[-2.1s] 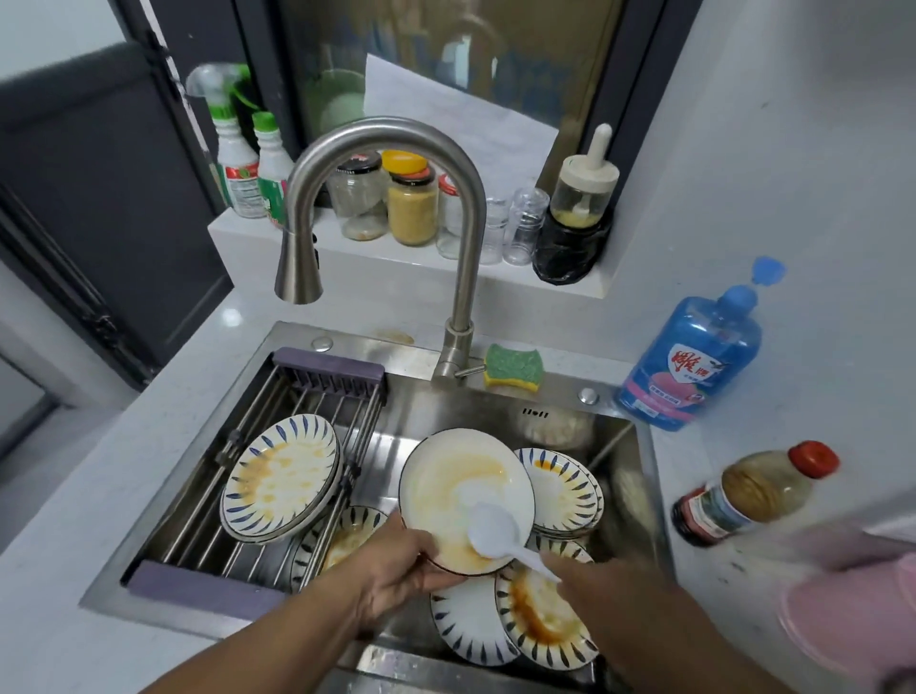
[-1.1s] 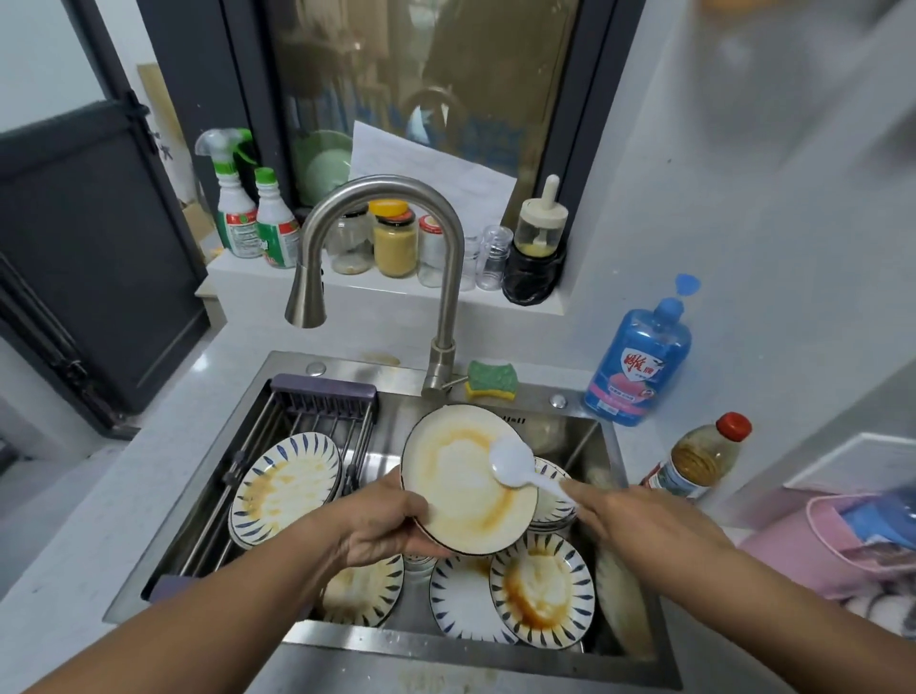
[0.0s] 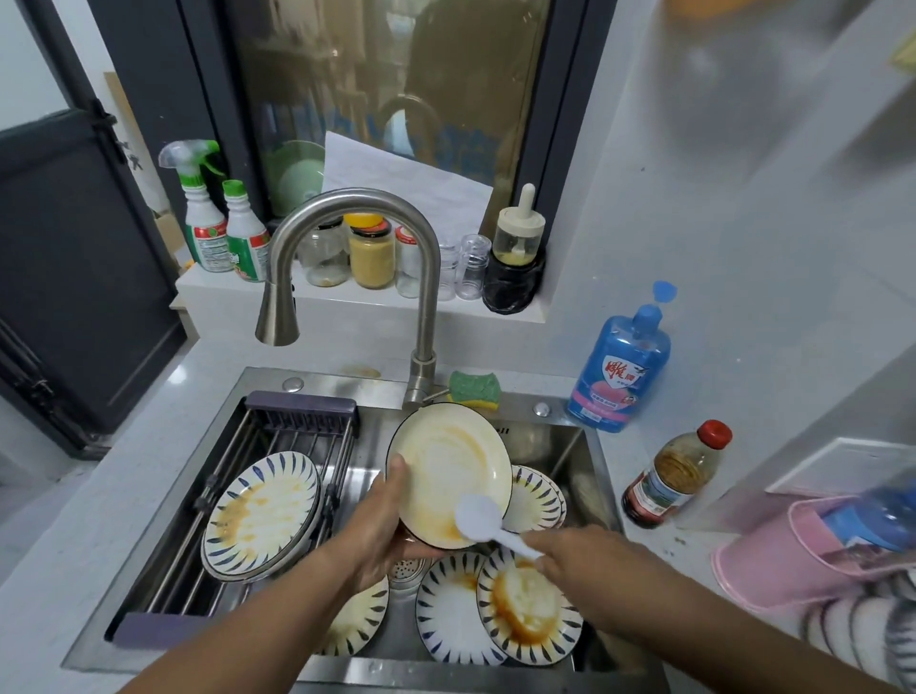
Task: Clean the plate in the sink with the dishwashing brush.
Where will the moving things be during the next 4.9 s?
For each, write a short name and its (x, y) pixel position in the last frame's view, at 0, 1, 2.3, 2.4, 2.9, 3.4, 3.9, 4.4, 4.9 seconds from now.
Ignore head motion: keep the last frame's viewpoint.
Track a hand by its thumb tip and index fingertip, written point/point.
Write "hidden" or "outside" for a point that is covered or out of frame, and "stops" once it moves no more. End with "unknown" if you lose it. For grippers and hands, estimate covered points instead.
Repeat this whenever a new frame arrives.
white dishwashing brush: (505, 537) (525, 472) (463, 485) (482, 458) (459, 459) (476, 436) (473, 483) (484, 450) (520, 461)
cream plate with dark rim: (449, 475) (470, 492) (436, 476) (438, 480) (465, 510) (494, 518) (445, 502) (445, 507) (427, 469)
left hand: (403, 453)/(429, 470) (428, 450)/(446, 470) (391, 451)/(417, 477) (391, 448)/(418, 477) (427, 505)/(440, 524) (458, 559)/(485, 513) (441, 536)/(444, 487) (440, 533)/(439, 481) (422, 470)/(418, 459)
right hand: (532, 551)/(514, 540) (572, 498)/(539, 464) (491, 526)/(483, 498) (495, 528)/(505, 501) (508, 537)/(521, 517) (527, 534)/(531, 502) (524, 492)/(498, 465) (536, 451)/(513, 446) (563, 465)/(541, 459)

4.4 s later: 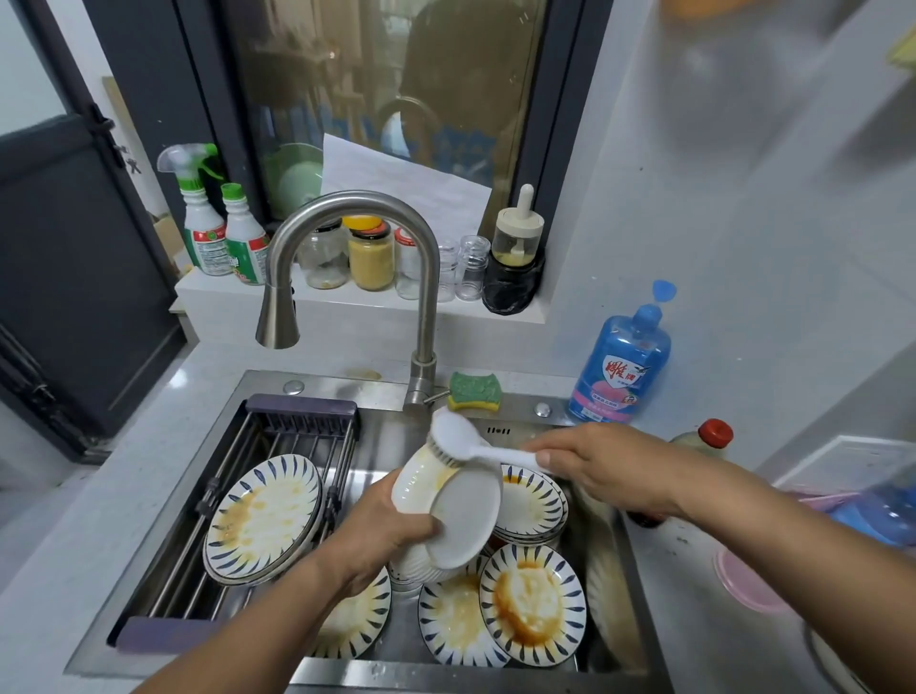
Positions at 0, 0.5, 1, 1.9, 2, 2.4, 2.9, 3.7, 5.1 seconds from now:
white dishwashing brush: (485, 451) (521, 461) (513, 486) (447, 469) (474, 451) (474, 441) (485, 420) (451, 387) (512, 440)
cream plate with dark rim: (447, 508) (429, 470) (424, 463) (430, 477) (427, 477) (442, 482) (433, 470) (446, 468) (402, 437)
left hand: (442, 535)/(440, 482) (423, 471)/(419, 460) (411, 465)/(412, 461) (403, 444)/(428, 454) (406, 449)/(422, 451) (418, 469)/(431, 458) (416, 464)/(425, 452) (431, 490)/(443, 444) (387, 449)/(393, 438)
right hand: (538, 451)/(514, 447) (565, 465)/(542, 460) (560, 511)/(537, 472) (487, 478)/(476, 469) (507, 461)/(497, 461) (510, 454)/(495, 451) (517, 441)/(503, 436) (484, 422)/(467, 372) (572, 474)/(538, 445)

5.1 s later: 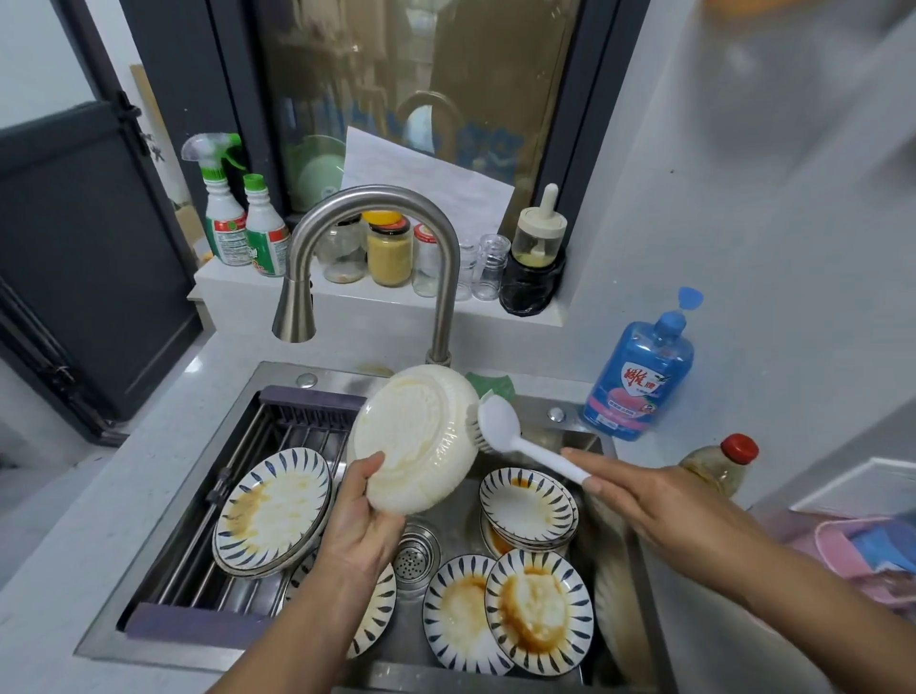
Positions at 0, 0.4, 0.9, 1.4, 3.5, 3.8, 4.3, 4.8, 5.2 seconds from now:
white dishwashing brush: (530, 448) (528, 408) (466, 505) (432, 527) (434, 523) (445, 513) (465, 492) (517, 491) (537, 500)
cream plate with dark rim: (415, 438) (432, 480) (396, 560) (356, 587) (374, 552) (397, 519) (419, 512) stops
blue-striped white plate: (361, 604) (361, 604) (361, 604) (361, 604) hidden (443, 478) hidden hidden hidden
left hand: (401, 450)/(406, 438) (428, 502)/(421, 464) (428, 580)/(448, 525) (402, 601)/(397, 562) (347, 578)/(320, 583) (365, 538)/(348, 545) (405, 568)/(395, 567) (490, 622)/(499, 594) (508, 610)/(485, 581)
right hand: (591, 486)/(556, 454) (569, 432)/(552, 416) (499, 521)/(518, 539) (459, 523)/(484, 523) (456, 525)/(465, 530) (464, 518)/(475, 526) (490, 505)/(498, 518) (538, 509)/(547, 502) (554, 520)/(565, 520)

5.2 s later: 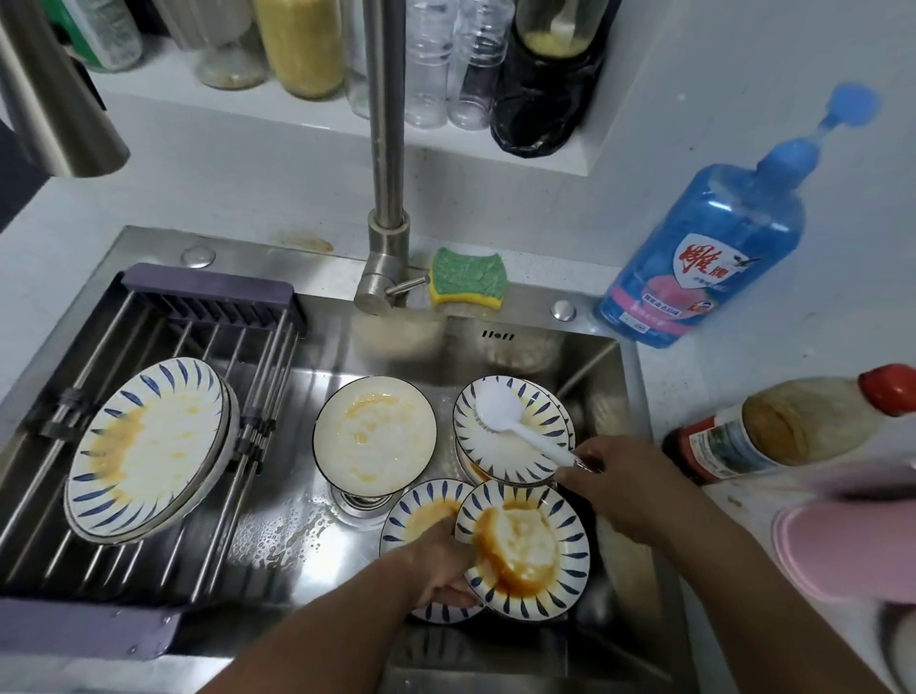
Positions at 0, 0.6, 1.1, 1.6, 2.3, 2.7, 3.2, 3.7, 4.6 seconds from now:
white dishwashing brush: (530, 434) (501, 432) (511, 423) (515, 410) (507, 434) (508, 455) (500, 455) (497, 446) (522, 466)
blue-striped white plate: (521, 548) (534, 527) (540, 495) (550, 488) (561, 490) (549, 499) (544, 510) (504, 542) (415, 454)
left hand: (483, 552)/(458, 510) (498, 535)/(519, 548) (501, 491)/(515, 495) (503, 480)/(522, 488) (532, 480)/(552, 496) (527, 493)/(552, 494) (519, 493)/(544, 502) (474, 531)/(502, 548) (372, 519)/(405, 460)
right hand: (551, 464)/(566, 459) (527, 464)/(543, 455) (535, 455)/(548, 449) (540, 440)/(555, 439) (537, 464)/(554, 464) (551, 507)/(572, 506) (547, 510)/(570, 508) (533, 467)/(574, 482) (579, 493)/(556, 479)

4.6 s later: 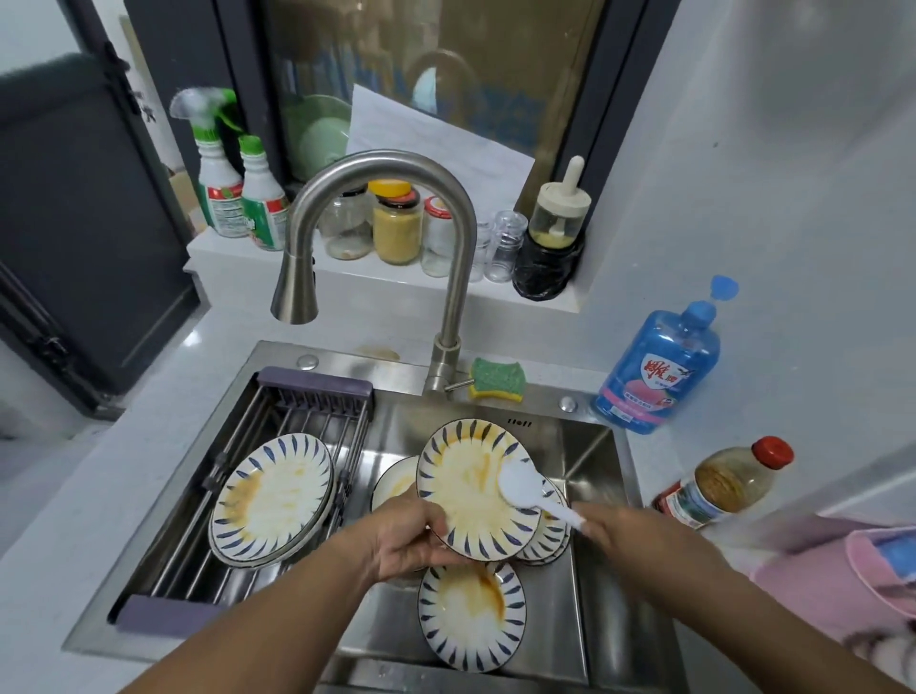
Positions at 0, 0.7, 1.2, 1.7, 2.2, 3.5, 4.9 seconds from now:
white dishwashing brush: (545, 502) (543, 503) (527, 459) (539, 531) (553, 466) (496, 493) (577, 445)
blue-striped white plate: (479, 488) (479, 461) (503, 489) (479, 476) (480, 460) (508, 490) (498, 486)
left hand: (442, 544)/(460, 507) (461, 498)/(461, 473) (457, 455)/(488, 476) (430, 433)/(465, 451) (436, 425)/(464, 442) (462, 451)/(490, 473) (499, 544)/(570, 493)
right hand: (583, 517)/(568, 513) (578, 525)/(561, 516) (562, 480)/(545, 467) (579, 544)/(563, 538) (593, 492)/(573, 468) (537, 516)/(516, 490) (539, 479)/(535, 494)

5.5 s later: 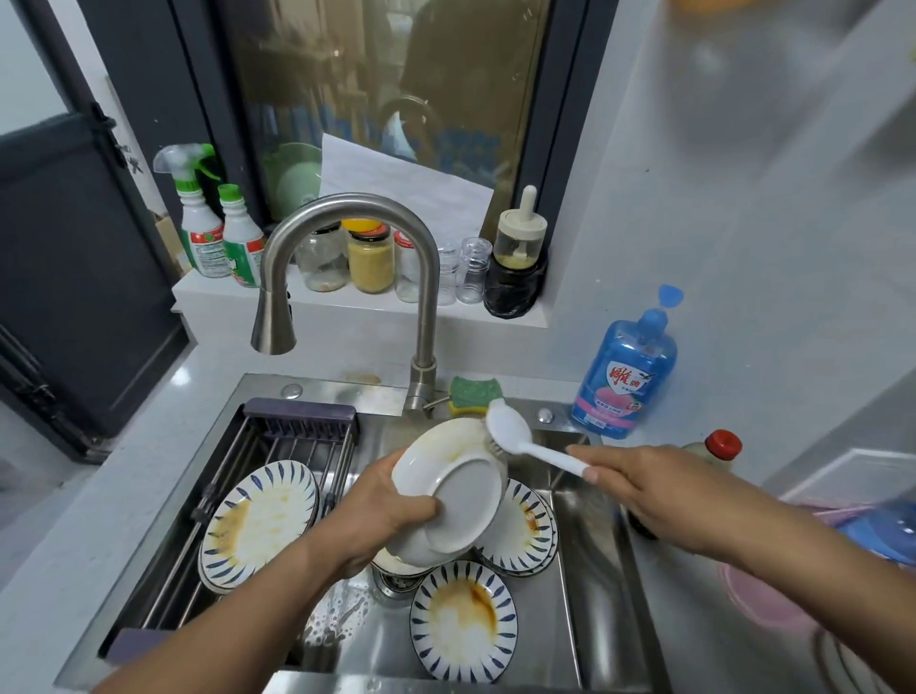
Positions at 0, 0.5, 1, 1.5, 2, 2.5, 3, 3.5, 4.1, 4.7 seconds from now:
white dishwashing brush: (538, 449) (527, 434) (509, 489) (522, 477) (534, 400) (452, 395) (501, 406) (508, 457) (542, 420) (474, 481)
blue-striped white plate: (447, 492) (441, 475) (419, 456) (414, 443) (452, 454) (455, 486) (428, 463) (405, 437) (439, 464) (435, 467)
left hand: (442, 514)/(441, 463) (433, 494)/(428, 443) (411, 454)/(415, 445) (399, 448)/(409, 435) (442, 475)/(460, 450) (445, 510)/(457, 457) (416, 489)/(410, 440) (398, 441)/(402, 433) (421, 468)/(433, 459) (412, 457)/(424, 449)
right hand: (578, 463)/(553, 441) (571, 455)/(546, 431) (557, 514)/(530, 470) (564, 513)/(537, 476) (484, 463)/(515, 439) (491, 461)/(476, 394) (551, 422)/(526, 402) (552, 486)/(528, 453) (590, 444)/(564, 419) (516, 497)/(495, 472)

